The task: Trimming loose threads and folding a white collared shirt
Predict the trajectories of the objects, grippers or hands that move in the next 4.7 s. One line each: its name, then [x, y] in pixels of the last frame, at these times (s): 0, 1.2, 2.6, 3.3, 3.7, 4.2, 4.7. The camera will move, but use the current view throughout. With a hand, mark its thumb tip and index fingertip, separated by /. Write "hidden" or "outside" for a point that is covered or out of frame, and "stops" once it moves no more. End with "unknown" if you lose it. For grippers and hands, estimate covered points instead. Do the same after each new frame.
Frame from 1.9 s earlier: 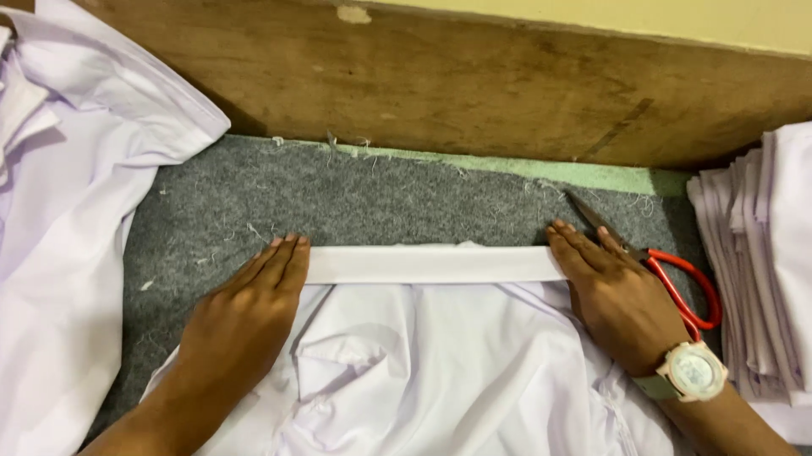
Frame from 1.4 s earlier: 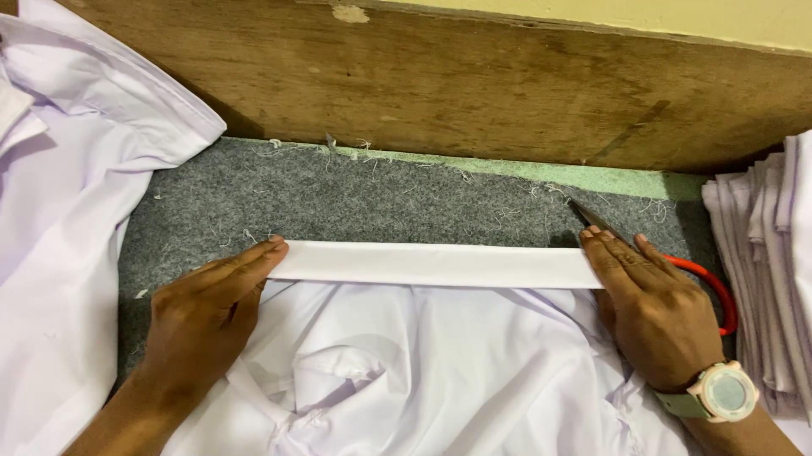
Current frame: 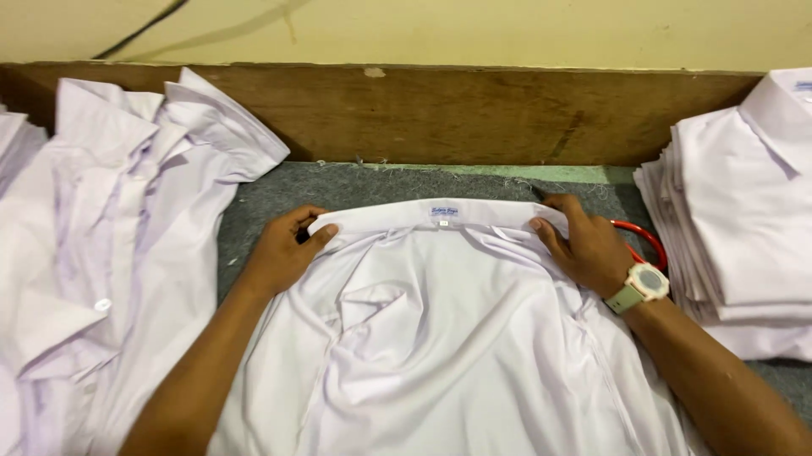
white collared shirt: [444, 355] [438, 383] [432, 387] [432, 379] [440, 379] stops
left hand: [330, 228]/[331, 221] [318, 198]/[321, 195] [308, 185]/[318, 183] [317, 189]/[323, 187] [335, 209]/[325, 187] [320, 195]/[325, 187] [324, 202]/[324, 187]
right hand: [542, 224]/[549, 209] [569, 200]/[561, 213] [529, 226]/[531, 225] [551, 201]/[559, 209] [537, 215]/[551, 205] [558, 201]/[557, 208] [560, 201]/[558, 207]

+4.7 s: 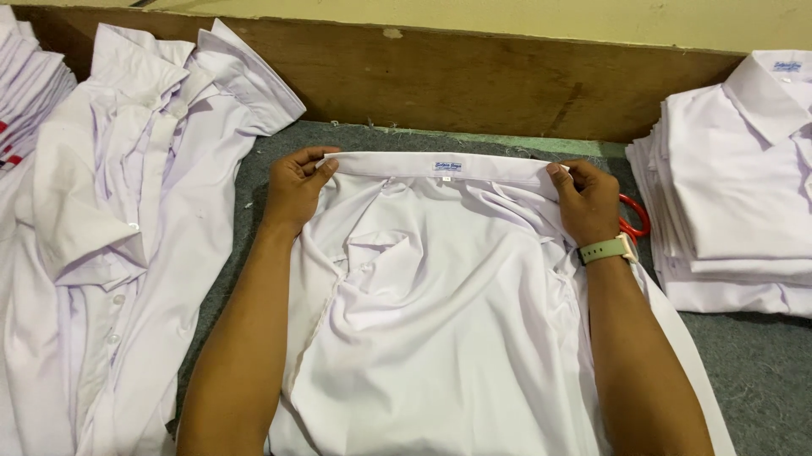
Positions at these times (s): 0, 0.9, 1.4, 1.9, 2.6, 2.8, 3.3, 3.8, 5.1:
left hand: [338, 164]/[338, 151] [387, 186]/[383, 176] [411, 186]/[420, 160] [419, 183]/[426, 173] [381, 184]/[398, 169] [370, 179]/[387, 169] [359, 158]/[363, 155] [348, 150]/[363, 146] [359, 164]/[356, 162]
right hand: [552, 165]/[551, 171] [513, 188]/[521, 170] [489, 199]/[490, 184] [480, 199]/[466, 179] [525, 194]/[511, 170] [531, 191]/[516, 167] [536, 174]/[516, 158] [546, 190]/[524, 159] [550, 173]/[545, 167]

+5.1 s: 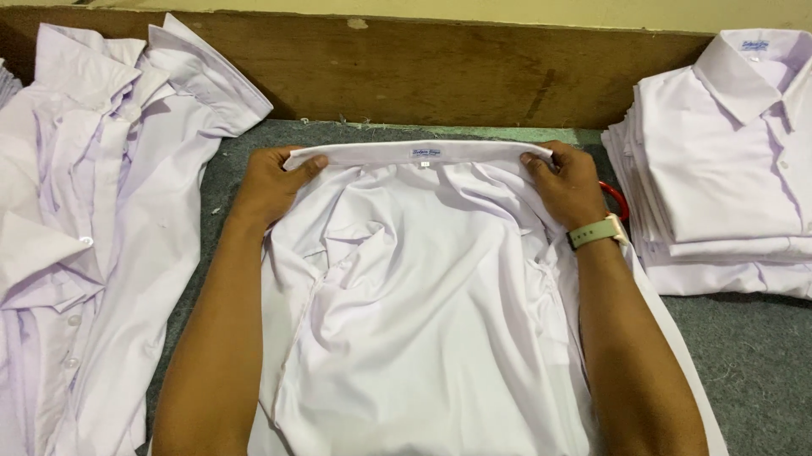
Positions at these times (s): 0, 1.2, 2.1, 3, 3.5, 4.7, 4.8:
left hand: [331, 163]/[328, 161] [300, 143]/[313, 148] [311, 158]/[311, 148] [297, 159]/[293, 155] [286, 153]/[286, 151] [355, 130]/[355, 123] [356, 129]/[356, 122]
right hand: [528, 163]/[524, 157] [547, 141]/[540, 167] [545, 151]/[534, 155] [530, 153]/[530, 148] [529, 154]/[529, 149] [563, 125]/[571, 101] [498, 145]/[487, 130]

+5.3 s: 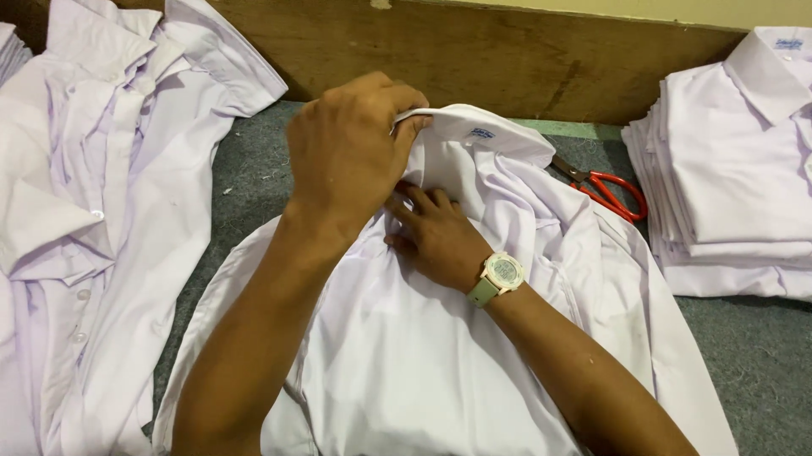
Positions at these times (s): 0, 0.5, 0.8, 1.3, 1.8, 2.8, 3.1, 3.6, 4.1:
white collared shirt: [438, 298] [427, 299] [430, 297] [434, 301] [435, 297] [431, 298] [421, 294] [420, 284] [418, 284]
red-handled scissors: [590, 182] [590, 182] [590, 182] [590, 182] [588, 182] [608, 119] [425, 225] [422, 253] [422, 245]
left hand: [428, 116]/[420, 113] [368, 116]/[369, 81] [323, 175]/[333, 162] [339, 279]/[331, 249] [326, 267]/[335, 246] [335, 267]/[341, 239] [341, 270]/[346, 237] [336, 263]/[351, 241] [343, 262]/[349, 238]
right hand: [389, 236]/[383, 201] [393, 238]/[385, 206] [391, 236]/[386, 208] [435, 214]/[423, 186] [585, 194]/[595, 177] [603, 127]/[600, 149] [440, 246]/[430, 205] [445, 273]/[423, 234] [442, 264]/[425, 227]

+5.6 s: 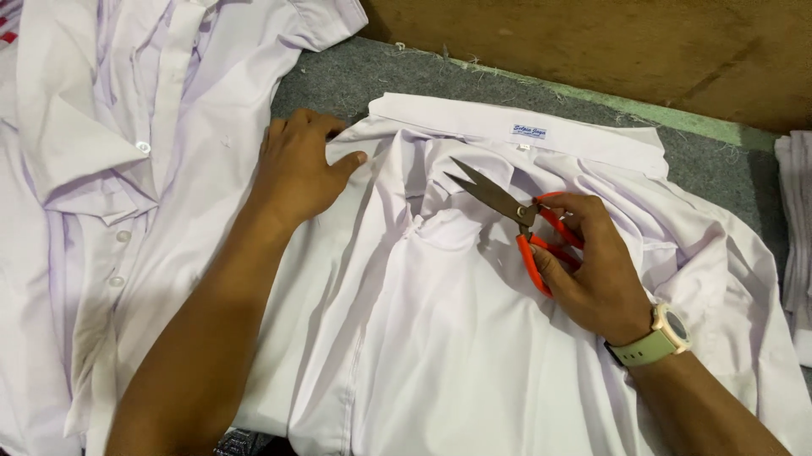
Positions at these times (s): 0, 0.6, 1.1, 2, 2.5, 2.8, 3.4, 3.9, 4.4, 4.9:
white collared shirt: [488, 301] [489, 300] [485, 305] [480, 376] outside outside [508, 312] [491, 305] stops
red-handled scissors: [530, 220] [716, 164] [751, 186] stops
left hand: [360, 155]/[345, 127] [349, 130]/[357, 126] [374, 115]/[366, 101] [293, 196]/[320, 181] unknown
right hand: [533, 245]/[546, 200] [708, 181]/[727, 160] [693, 174]/[681, 160] [674, 280]/[706, 305] unknown

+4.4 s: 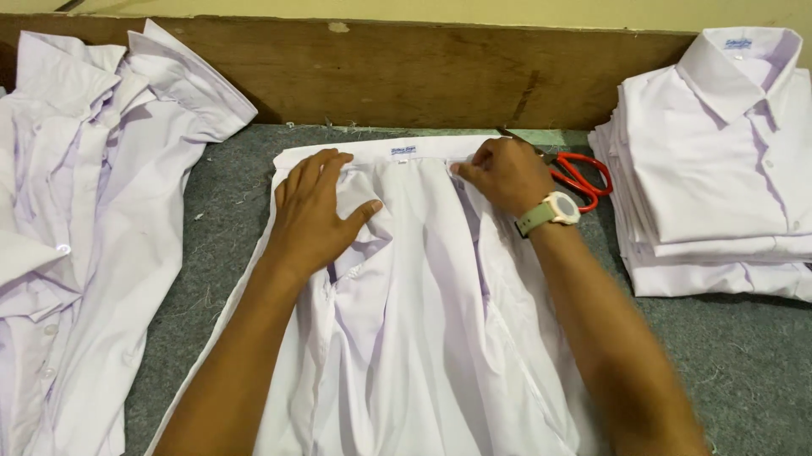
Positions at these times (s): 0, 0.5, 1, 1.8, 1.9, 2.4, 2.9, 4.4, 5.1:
white collared shirt: [412, 310] [411, 311] [410, 312] [411, 316] [411, 315] [409, 322] [412, 342] [415, 337] [413, 334]
left hand: [375, 204]/[350, 160] [272, 168]/[247, 145] [279, 167]/[278, 159] [302, 155]/[286, 142] [302, 152]/[297, 147] [372, 182]/[368, 170] [399, 202]/[390, 185] [423, 224]/[418, 213] [415, 228]/[417, 215]
right hand: [457, 170]/[477, 168] [572, 102]/[602, 66] [514, 150]/[514, 150] [503, 138]/[507, 137] [504, 139]/[509, 139] [456, 156]/[461, 148] [453, 200]/[450, 202] [427, 231]/[433, 224] [430, 229]/[433, 226]

